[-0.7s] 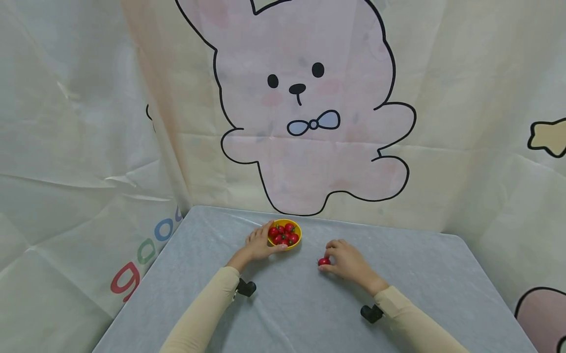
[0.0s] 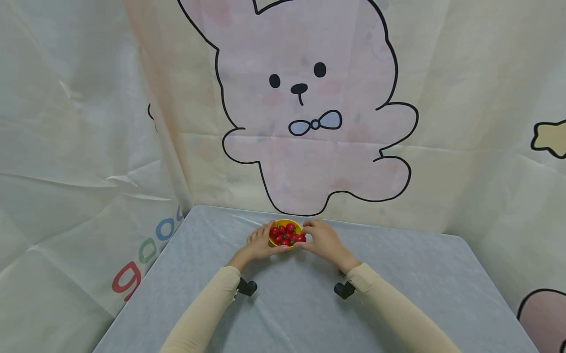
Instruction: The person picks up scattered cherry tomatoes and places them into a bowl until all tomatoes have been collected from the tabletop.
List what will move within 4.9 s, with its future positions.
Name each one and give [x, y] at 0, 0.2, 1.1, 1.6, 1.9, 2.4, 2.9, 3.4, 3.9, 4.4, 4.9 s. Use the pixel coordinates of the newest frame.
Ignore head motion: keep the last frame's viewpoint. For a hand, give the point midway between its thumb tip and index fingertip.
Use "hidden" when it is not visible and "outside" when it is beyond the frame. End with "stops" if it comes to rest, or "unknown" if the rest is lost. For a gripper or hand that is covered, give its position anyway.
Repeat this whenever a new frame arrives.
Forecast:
red cherry tomato: [301, 238] [294, 236] [286, 235] hidden hidden hidden hidden hidden hidden hidden hidden
right hand: [302, 243] [295, 239] [282, 239] [282, 237] [285, 234] [297, 233] [314, 238] [328, 249] [341, 267] [349, 274] [346, 273]

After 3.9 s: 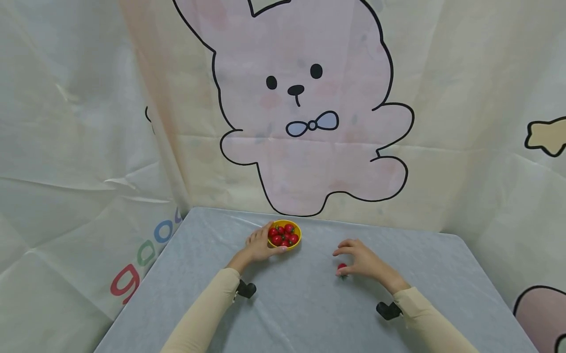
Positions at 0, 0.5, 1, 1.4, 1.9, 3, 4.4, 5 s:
red cherry tomato: [342, 269] [342, 269] [343, 267] [341, 266] [340, 260] [310, 236] [290, 228] hidden
right hand: [340, 267] [347, 274] [344, 273] [346, 272] [344, 266] [313, 241] [290, 231] [291, 235]

